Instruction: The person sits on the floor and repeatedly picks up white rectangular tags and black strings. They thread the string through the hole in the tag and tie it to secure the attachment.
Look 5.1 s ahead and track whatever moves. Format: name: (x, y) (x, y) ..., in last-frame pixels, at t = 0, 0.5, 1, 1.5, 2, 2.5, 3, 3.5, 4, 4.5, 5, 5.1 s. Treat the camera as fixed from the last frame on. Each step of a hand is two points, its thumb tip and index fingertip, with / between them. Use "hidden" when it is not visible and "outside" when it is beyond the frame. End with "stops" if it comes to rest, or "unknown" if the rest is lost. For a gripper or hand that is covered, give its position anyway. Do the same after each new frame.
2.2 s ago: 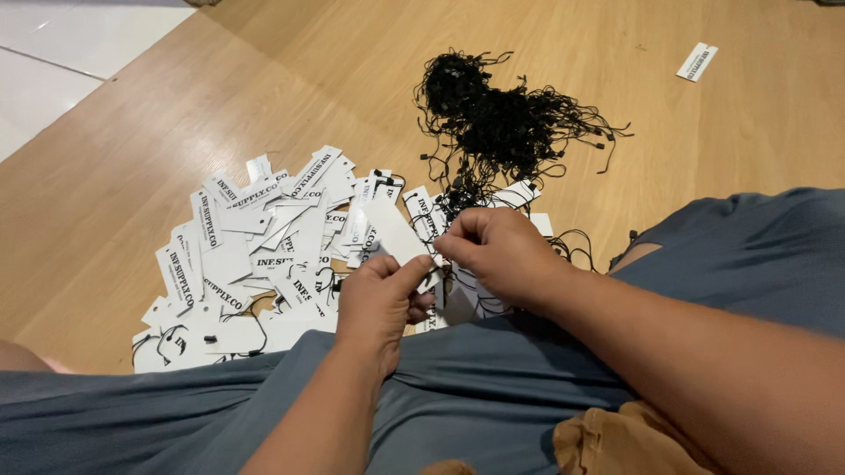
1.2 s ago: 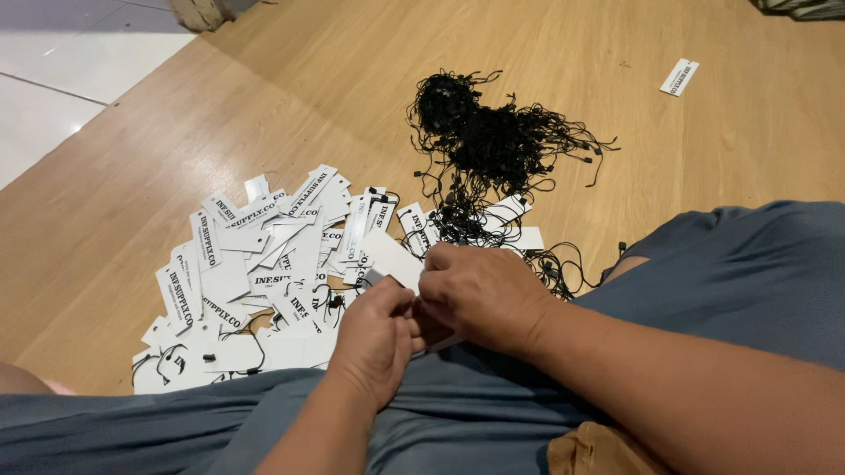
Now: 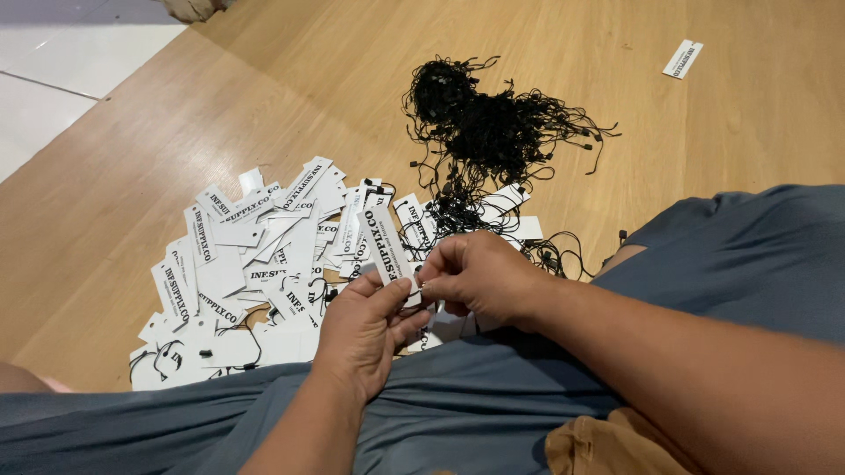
white rectangular tag: (392, 255) (431, 298) (428, 271) (443, 232) (424, 300) (430, 288) (428, 256) (414, 246) (392, 258) (423, 253) (422, 267) (421, 267)
black string with plastic clasp: (417, 284) (447, 318) (402, 267) (423, 249) (398, 283) (419, 268) (398, 260) (387, 252) (365, 263) (401, 252) (396, 273) (382, 281)
left hand: (411, 281)/(405, 271) (448, 314)/(430, 307) (414, 288)/(408, 279) (417, 286)/(418, 277) (386, 263)/(384, 265) (413, 271)/(413, 271) (406, 278)/(409, 272) (413, 267)/(416, 271) (413, 273)/(414, 271) (409, 271)/(403, 269) (404, 273)/(399, 273) (406, 271)/(397, 266)
right hand: (421, 290)/(426, 286) (440, 271)/(402, 206) (429, 282)/(436, 275) (445, 239)/(434, 227) (437, 277)/(416, 289) (437, 279)/(422, 277) (426, 258)/(421, 243) (420, 255)/(417, 240) (405, 261)/(391, 256) (424, 266)/(418, 243) (409, 282)/(396, 256) (407, 277)/(399, 263)

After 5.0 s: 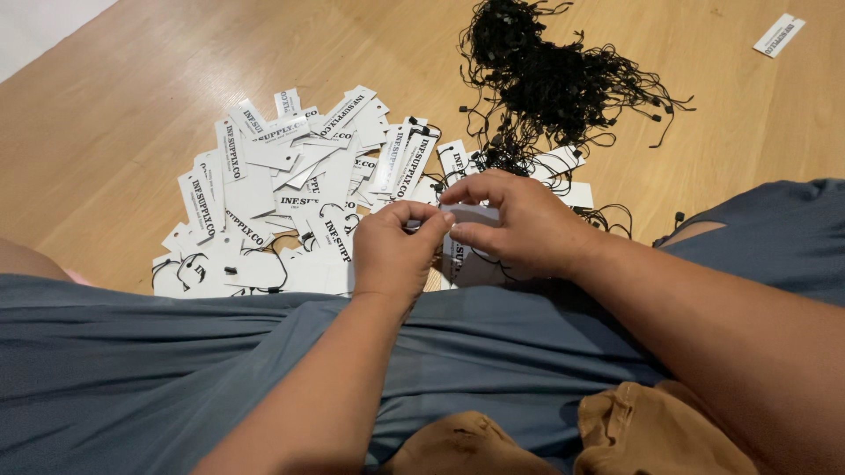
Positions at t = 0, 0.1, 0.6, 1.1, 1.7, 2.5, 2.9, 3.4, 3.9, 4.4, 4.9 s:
black string with plastic clasp: (440, 218) (424, 224) hidden hidden hidden hidden hidden hidden hidden hidden hidden
white rectangular tag: (335, 178) (335, 178) (335, 178) (335, 178) (335, 178) (335, 178) (335, 171) (353, 169) (434, 179) (427, 223) (437, 223)
black string with plastic clasp: hidden hidden hidden (472, 161) (441, 196) (434, 202) (438, 208) (437, 205) (464, 172) (480, 170) (449, 199)
left hand: (448, 219)/(441, 219) (450, 218)/(439, 212) (435, 226)/(425, 211) (438, 227)/(438, 212) (443, 213)/(435, 234) (421, 203)/(413, 200) (348, 196)/(314, 179) (346, 206)/(336, 184) (418, 199)/(421, 196) (430, 219)/(438, 214) (427, 215)/(408, 188)
right hand: (455, 228)/(444, 199) (453, 224)/(445, 208) (485, 171)/(486, 163) (471, 132)/(478, 132) (444, 185)/(452, 190) (444, 205)/(444, 206) (455, 203)/(450, 203) (452, 202)/(449, 207) (480, 154)/(471, 157) (486, 152)/(481, 152) (463, 193)/(458, 197)

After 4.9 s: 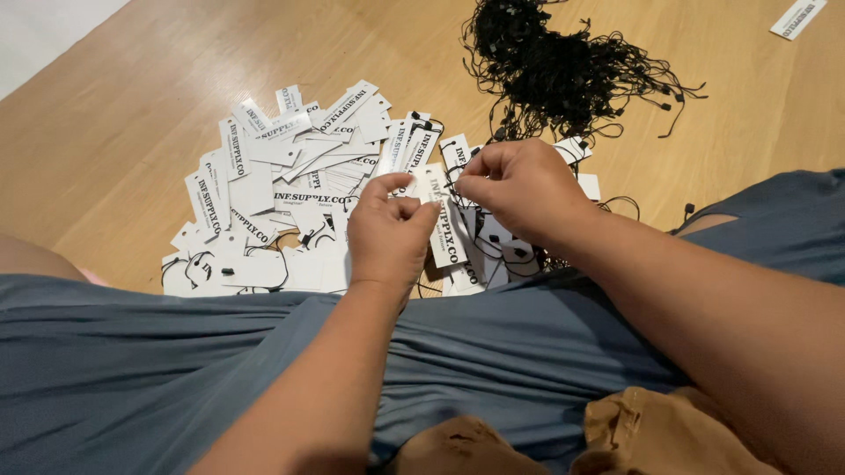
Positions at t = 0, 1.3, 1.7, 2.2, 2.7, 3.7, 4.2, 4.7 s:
white rectangular tag: (442, 218) (476, 239) (464, 251) (472, 247) (451, 243) (474, 267) (499, 250) (434, 247)
black string with plastic clasp: (453, 193) (448, 193) (437, 205) (436, 204) (463, 190) (504, 185) (495, 183) (478, 155)
left hand: (431, 209)/(412, 183) (432, 205)/(450, 194) (439, 207)/(450, 212) (427, 195)/(431, 200) (468, 218)/(466, 202) (502, 240)/(502, 235) (515, 208)/(486, 168) (448, 204)/(451, 194)
right hand: (467, 187)/(462, 191) (450, 194)/(458, 198) (441, 202)/(446, 189) (447, 201)/(450, 201) (458, 161)/(460, 169) (516, 67)/(525, 80) (514, 42)/(504, 58) (489, 89)/(508, 101)

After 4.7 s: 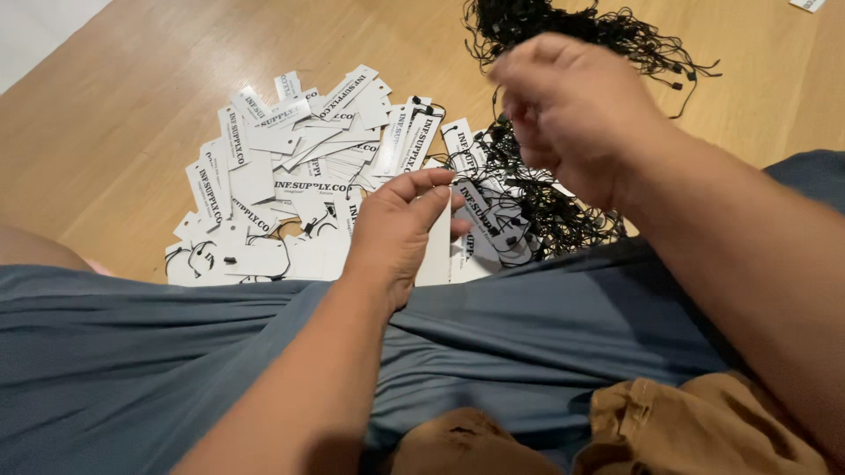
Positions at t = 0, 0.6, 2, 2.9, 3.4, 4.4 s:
white rectangular tag: (434, 235) (426, 219) (444, 237) (429, 236) (420, 246) (434, 245)
black string with plastic clasp: (478, 139) (434, 172) (437, 189) (426, 188) (414, 199) (447, 195)
left hand: (448, 190)/(451, 180) (428, 174)/(425, 176) (436, 175)/(454, 191) (433, 190)/(450, 197) (447, 191)/(441, 212) (429, 205)/(444, 212)
right hand: (489, 70)/(508, 81) (448, 184)/(450, 187) (442, 196)/(443, 201) (441, 195)/(446, 201) (422, 223)/(425, 229) (475, 209)/(476, 215)

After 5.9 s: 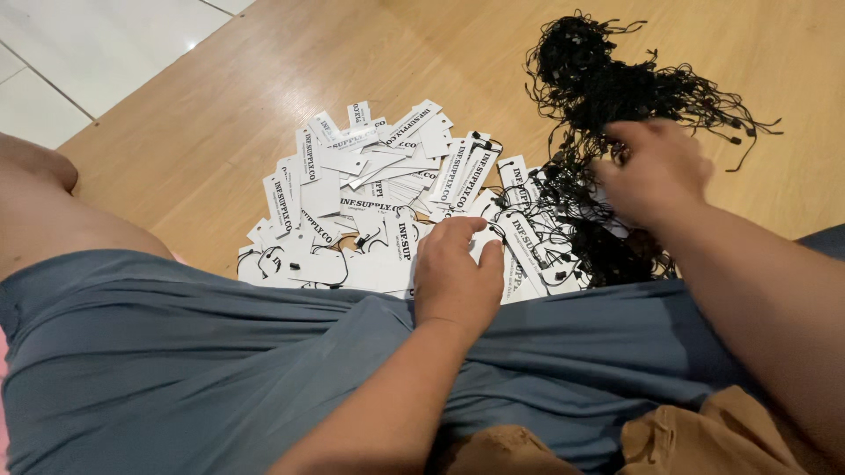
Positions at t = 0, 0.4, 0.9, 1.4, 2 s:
black string with plastic clasp: hidden (596, 131) (488, 246) (511, 214) (520, 163)
left hand: (489, 243)/(483, 226) (489, 241)/(482, 227) (496, 246)/(498, 250) (510, 231)/(507, 241) (451, 215)/(462, 212)
right hand: (592, 158)/(607, 125) (615, 96)/(616, 89) (497, 239)/(502, 246) (545, 212)/(509, 153) (592, 125)/(583, 128)

